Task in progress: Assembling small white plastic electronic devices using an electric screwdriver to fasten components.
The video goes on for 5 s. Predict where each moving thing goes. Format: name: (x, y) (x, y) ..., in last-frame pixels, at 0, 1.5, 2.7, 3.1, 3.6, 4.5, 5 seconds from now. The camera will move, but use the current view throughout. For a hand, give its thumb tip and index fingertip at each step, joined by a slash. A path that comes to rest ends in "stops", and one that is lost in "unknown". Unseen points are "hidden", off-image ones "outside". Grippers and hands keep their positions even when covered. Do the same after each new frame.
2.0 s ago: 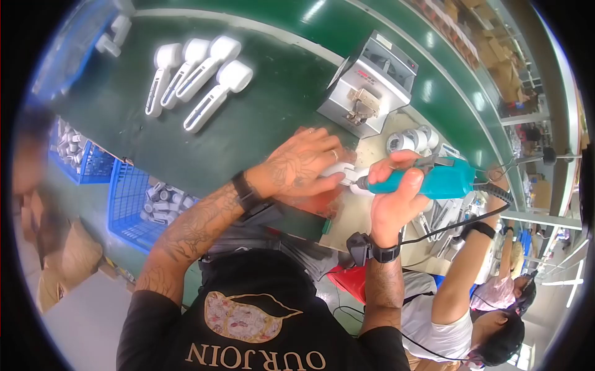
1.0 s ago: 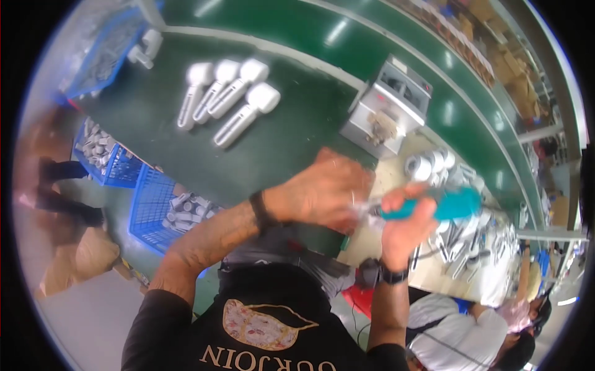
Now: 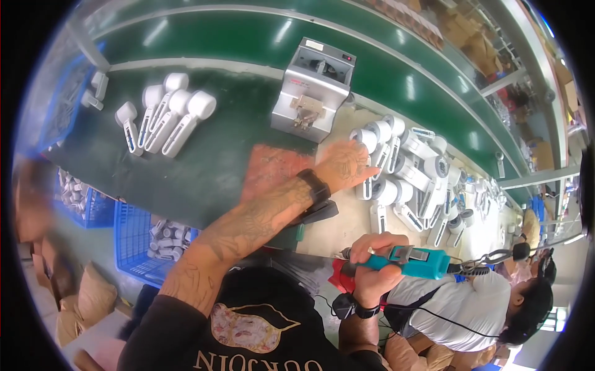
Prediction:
teal electric screwdriver: (407, 262) (368, 160) (383, 105) (354, 82) (373, 136) (366, 135) (355, 84)
white handheld fan: (365, 156) (294, 184) (310, 180) (298, 179) (305, 178) (307, 180) (302, 181)
left hand: (378, 173)/(359, 158) (304, 193)/(302, 172) (304, 186)/(307, 166) (306, 192)/(310, 166) (305, 190)/(308, 167) (307, 192)/(303, 169) (305, 191)/(308, 166)
right hand: (396, 278)/(378, 240) (364, 157)/(336, 141) (373, 85)/(349, 86) (335, 70)/(325, 79) (357, 127)/(342, 125) (348, 124)/(335, 131) (337, 73)/(325, 81)

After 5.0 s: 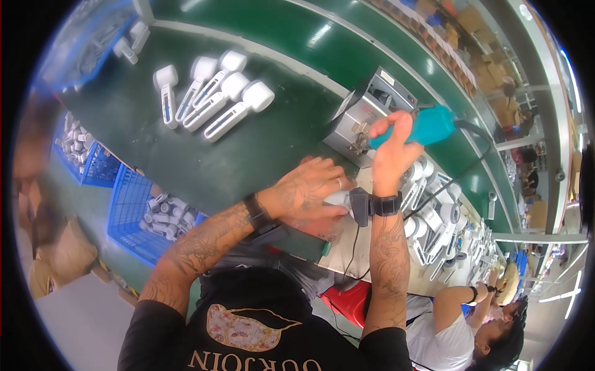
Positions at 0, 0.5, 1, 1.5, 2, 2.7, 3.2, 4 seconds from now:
teal electric screwdriver: (416, 129) (421, 199) (412, 202) (432, 240) (435, 296) (428, 286) (413, 238) (417, 219)
white handheld fan: (339, 199) (344, 198) (342, 198) (346, 223) (247, 121) stops
white handheld fan: hidden hidden hidden hidden (408, 240) (404, 238) (355, 213) (342, 207)
left hand: (340, 210)/(347, 186) (337, 200)/(345, 185) (337, 201)/(346, 184) (329, 220)/(343, 206) (327, 180)/(326, 166) (382, 236)/(384, 222) (336, 215)/(345, 200) (336, 217)/(342, 196)
right hand: (404, 114)/(389, 116) (412, 192)/(393, 175) (400, 195)/(384, 187) (435, 239)/(405, 220) (433, 304)/(418, 273) (420, 292)/(411, 266) (405, 242)/(389, 213) (418, 227)/(393, 189)

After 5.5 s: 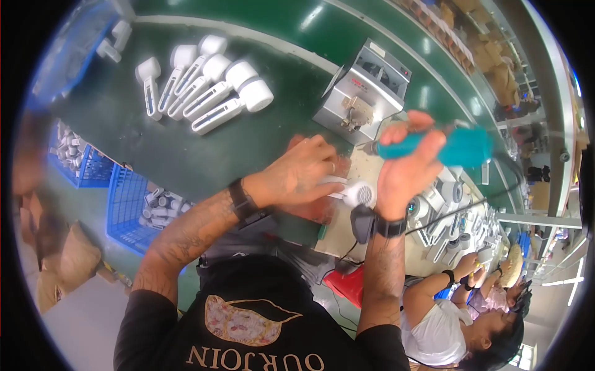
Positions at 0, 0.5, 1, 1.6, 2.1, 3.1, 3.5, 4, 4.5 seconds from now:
teal electric screwdriver: (439, 147) (413, 103) (424, 166) (412, 165) (415, 106) (420, 186) (415, 188) (434, 249) (423, 258)
white handheld fan: (346, 190) (331, 183) (341, 184) (340, 184) (331, 181) (340, 183) (346, 184) (331, 190) (255, 128)
left hand: (335, 194)/(340, 175) (336, 197)/(341, 171) (335, 195)/(341, 172) (337, 195)/(341, 173) (337, 194)/(344, 168) (332, 183)/(343, 168) (335, 184)/(347, 169) (311, 204)/(328, 189) (278, 129)/(288, 104)
right hand: (442, 134)/(409, 117) (400, 86)/(382, 90) (410, 156)/(392, 145) (396, 153)/(380, 154) (406, 91)/(388, 90) (408, 180)/(388, 161) (400, 183)/(382, 174) (452, 262)/(417, 234) (424, 271)/(396, 241)

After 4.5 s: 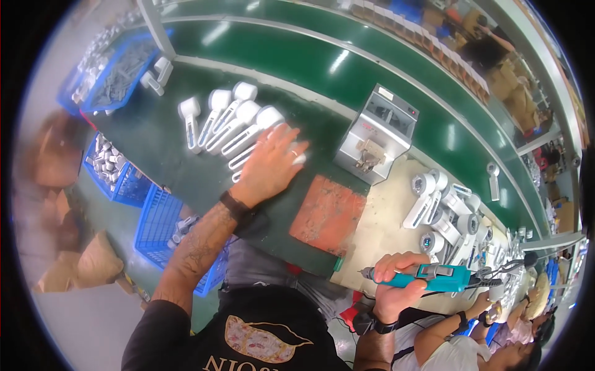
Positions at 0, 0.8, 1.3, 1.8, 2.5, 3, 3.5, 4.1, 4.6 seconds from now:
teal electric screwdriver: (426, 278) (425, 306) (419, 270) (399, 251) (425, 240) (415, 216) (415, 218) (426, 211) (414, 128)
white handheld fan: (277, 164) (255, 143) stops
white handheld fan: (418, 198) (416, 190) (407, 205) (358, 215) (358, 219) (347, 218) (346, 220) (353, 218) (348, 209)
left hand: (298, 165)/(306, 143) (416, 213)/(414, 195) (401, 213)/(402, 198) (341, 229)/(350, 212) (347, 228)/(353, 213) (345, 227)/(352, 209) (345, 228)/(339, 213) (349, 224)/(353, 207) (350, 222)/(357, 199)
right hand: (425, 289)/(401, 264) (409, 317)/(400, 289) (407, 276)/(398, 254) (385, 254)/(378, 236) (420, 246)/(399, 212) (408, 220)/(389, 190) (405, 219)/(385, 191) (423, 212)/(398, 183) (399, 113)/(387, 119)

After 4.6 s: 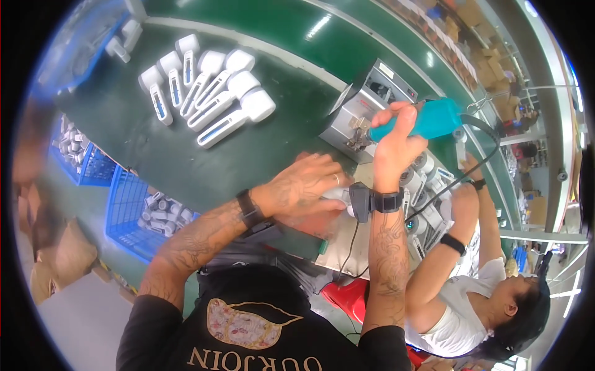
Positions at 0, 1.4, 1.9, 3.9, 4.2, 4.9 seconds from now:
teal electric screwdriver: (420, 122) (415, 176) (419, 127) (425, 268) (417, 262) (419, 273)
white handheld fan: (338, 195) (345, 196) (336, 194) (307, 170) (272, 141) (236, 93)
left hand: (339, 208)/(348, 184) (340, 205)/(343, 184) (338, 202)/(348, 183) (295, 180)/(292, 164) (262, 154)/(256, 140) (250, 101)/(245, 69)
right hand: (409, 104)/(391, 107) (400, 165)/(384, 165) (405, 110)/(389, 114) (427, 277)/(406, 243) (417, 273)/(397, 237) (412, 284)/(398, 251)

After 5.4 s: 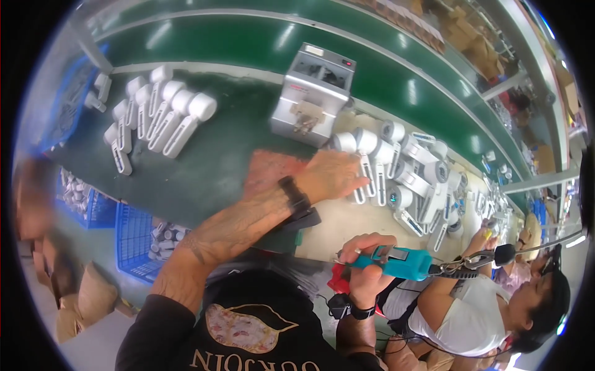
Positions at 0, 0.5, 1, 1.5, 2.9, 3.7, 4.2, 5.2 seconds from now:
teal electric screwdriver: (390, 262) (392, 239) (396, 182) (364, 84) (371, 132) (390, 150) (386, 190) (338, 112)
white handheld fan: (351, 160) (324, 182) (301, 189) (290, 176) (299, 174) (304, 174) (304, 176) (245, 163)
left hand: (364, 183)/(358, 159) (306, 195)/(321, 175) (301, 193)/(305, 176) (304, 190)/(307, 167) (300, 185)/(298, 170) (301, 182)/(302, 169) (299, 185)/(307, 167) (245, 189)/(240, 170)
right hand: (372, 274)/(364, 236) (379, 252)/(366, 218) (392, 188)/(355, 153) (334, 68)/(322, 77) (346, 118)/(333, 126) (368, 137)/(346, 132) (364, 184)/(353, 166) (302, 251)/(306, 231)

